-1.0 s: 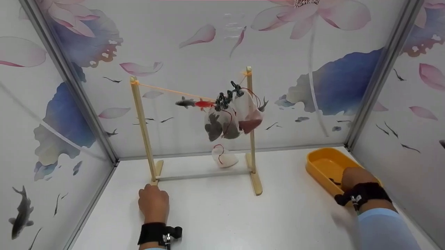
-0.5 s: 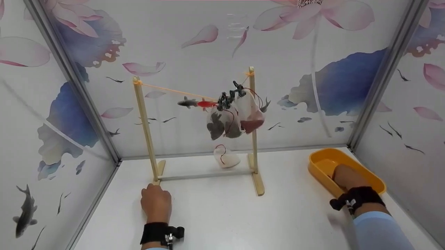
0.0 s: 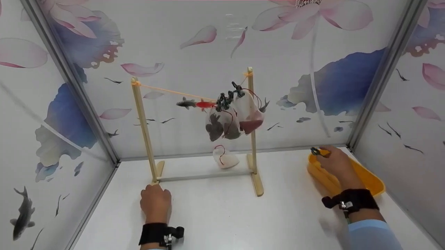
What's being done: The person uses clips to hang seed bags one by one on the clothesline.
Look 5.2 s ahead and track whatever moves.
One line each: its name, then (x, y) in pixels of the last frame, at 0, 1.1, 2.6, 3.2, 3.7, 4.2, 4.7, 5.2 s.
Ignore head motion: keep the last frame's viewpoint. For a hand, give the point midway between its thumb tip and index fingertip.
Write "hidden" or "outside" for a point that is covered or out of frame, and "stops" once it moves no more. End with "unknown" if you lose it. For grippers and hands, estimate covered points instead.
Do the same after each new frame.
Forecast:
dark green clip: hidden (239, 169) (204, 168) (203, 168) (200, 167) (187, 162) (189, 99) (201, 95)
white seed bag with red drawstring: (225, 159) (225, 159) (223, 156) (227, 160) (222, 161) (216, 165) (207, 124) (208, 119)
left hand: (166, 192) (233, 183) (206, 177) (205, 177) (203, 176) (189, 167) (179, 106) (192, 93)

